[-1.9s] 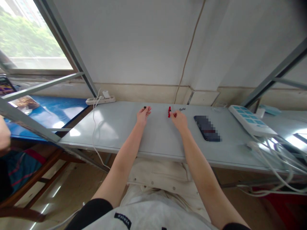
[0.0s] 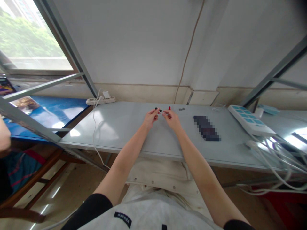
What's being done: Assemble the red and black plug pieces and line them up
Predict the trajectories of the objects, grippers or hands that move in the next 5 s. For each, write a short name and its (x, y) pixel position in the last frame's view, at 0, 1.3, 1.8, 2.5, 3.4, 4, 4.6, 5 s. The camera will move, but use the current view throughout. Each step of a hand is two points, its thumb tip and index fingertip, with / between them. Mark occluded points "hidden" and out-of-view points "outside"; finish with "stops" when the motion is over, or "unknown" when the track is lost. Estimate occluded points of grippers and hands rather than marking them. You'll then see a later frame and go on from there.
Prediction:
black plug piece: (160, 111) (169, 117) (169, 117) (165, 112) (166, 113) (169, 112) (148, 108) (143, 110)
left hand: (159, 109)/(160, 111) (170, 119)/(168, 119) (168, 120)/(171, 115) (163, 113)/(163, 113) (164, 112)/(164, 112) (167, 115)/(169, 110) (151, 110)/(150, 110) (144, 112)/(143, 112)
right hand: (163, 114)/(163, 112) (174, 120)/(175, 121) (175, 121)/(176, 120) (171, 121)/(172, 121) (170, 121)/(170, 120) (169, 116)/(170, 117) (169, 117)/(168, 114) (169, 117)/(168, 113)

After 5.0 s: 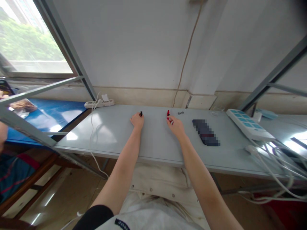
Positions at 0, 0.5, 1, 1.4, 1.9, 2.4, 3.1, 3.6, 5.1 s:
red plug piece: (168, 119) (168, 119) (168, 119) (165, 121) (164, 118) (162, 116) (163, 114) (163, 114) (152, 109)
left hand: (142, 115)/(142, 116) (144, 114)/(138, 110) (169, 124)/(170, 115) (166, 123)/(167, 120) (163, 120)/(164, 119) (160, 116)/(160, 114) (160, 114)/(160, 113) (160, 114)/(160, 113) (150, 107)/(153, 108)
right hand: (168, 121)/(167, 117) (169, 120)/(168, 117) (174, 122)/(173, 122) (170, 125)/(170, 122) (169, 126)/(170, 122) (170, 120)/(168, 120) (174, 114)/(174, 115) (175, 114)/(175, 115) (172, 116)/(173, 117)

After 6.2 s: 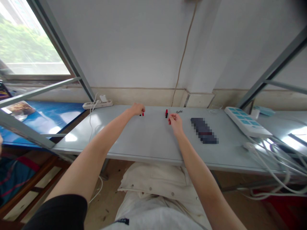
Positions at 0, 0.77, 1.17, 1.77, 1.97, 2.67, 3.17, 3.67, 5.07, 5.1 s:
black plug piece: (166, 116) (166, 116) (166, 116) (163, 115) (160, 116) (160, 114) (157, 114) (159, 110) (163, 114) (163, 114)
left hand: (142, 112)/(144, 112) (162, 118)/(166, 111) (166, 119)/(167, 114) (162, 116)/(161, 116) (159, 116)/(158, 116) (158, 116)/(157, 116) (155, 115)/(154, 115) (157, 119)/(157, 108) (161, 116)/(164, 112) (162, 115)/(164, 113)
right hand: (169, 115)/(170, 116) (173, 114)/(174, 114) (179, 112)/(178, 110) (171, 120)/(172, 119) (170, 119)/(171, 118) (165, 120)/(165, 120) stops

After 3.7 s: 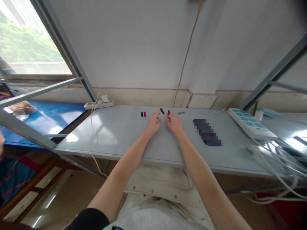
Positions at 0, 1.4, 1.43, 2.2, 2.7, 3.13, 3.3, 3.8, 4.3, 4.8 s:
black plug piece: (162, 111) (166, 115) (166, 115) (149, 114) stops
red plug piece: (169, 114) (169, 114) (169, 114) (169, 114) (169, 114) (169, 114) (169, 114) (169, 114) (165, 116) (161, 116)
left hand: (160, 120)/(160, 109) (164, 116)/(167, 113) (165, 116)/(167, 113) (149, 112)/(148, 111) (148, 112)/(147, 112) (150, 111)/(150, 109) (158, 112)/(159, 110) (167, 119)/(170, 112) (164, 116)/(164, 115) (159, 118)/(158, 117)
right hand: (167, 119)/(167, 120) (166, 120)/(166, 120) (166, 120)/(166, 120) (166, 119)/(166, 117) (166, 119)/(166, 118) (165, 120)/(166, 119) (167, 120)/(167, 120) (173, 120)/(172, 120) (173, 121)/(172, 119) (167, 121)/(170, 117)

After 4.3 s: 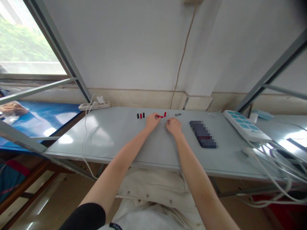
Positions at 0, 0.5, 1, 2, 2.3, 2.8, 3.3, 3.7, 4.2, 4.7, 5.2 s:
red plug piece: (161, 118) (157, 118) (158, 118) (156, 116) (156, 116) (160, 115) (161, 114) (160, 114) (161, 113) (149, 115) (147, 114)
left hand: (160, 118)/(160, 117) (155, 120)/(154, 119) (156, 119)/(154, 119) (154, 118)/(153, 118) (153, 117)/(152, 116) (159, 122)/(158, 112) (160, 124)/(158, 111) (158, 119)/(159, 112) (162, 114)/(161, 113) (146, 113)/(149, 113) (145, 113)/(147, 113)
right hand: (169, 123)/(168, 121) (163, 123)/(166, 119) (162, 123)/(166, 118) (167, 114)/(168, 116) (166, 115)/(166, 117) stops

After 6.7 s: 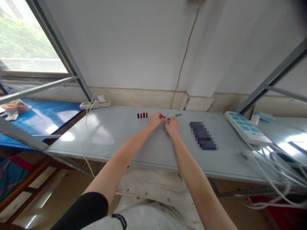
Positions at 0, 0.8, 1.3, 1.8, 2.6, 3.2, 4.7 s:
red plug piece: (163, 117) (157, 118) (157, 118) (162, 117) (152, 115) stops
left hand: (162, 118)/(163, 117) (156, 119)/(154, 119) (156, 119)/(155, 119) (159, 119)/(158, 118) (155, 108)/(152, 110) (151, 112)/(151, 111) (152, 120)/(153, 122)
right hand: (167, 121)/(167, 119) (164, 119)/(165, 116) (168, 115)/(168, 117) (167, 115)/(166, 117) (167, 116)/(167, 117) stops

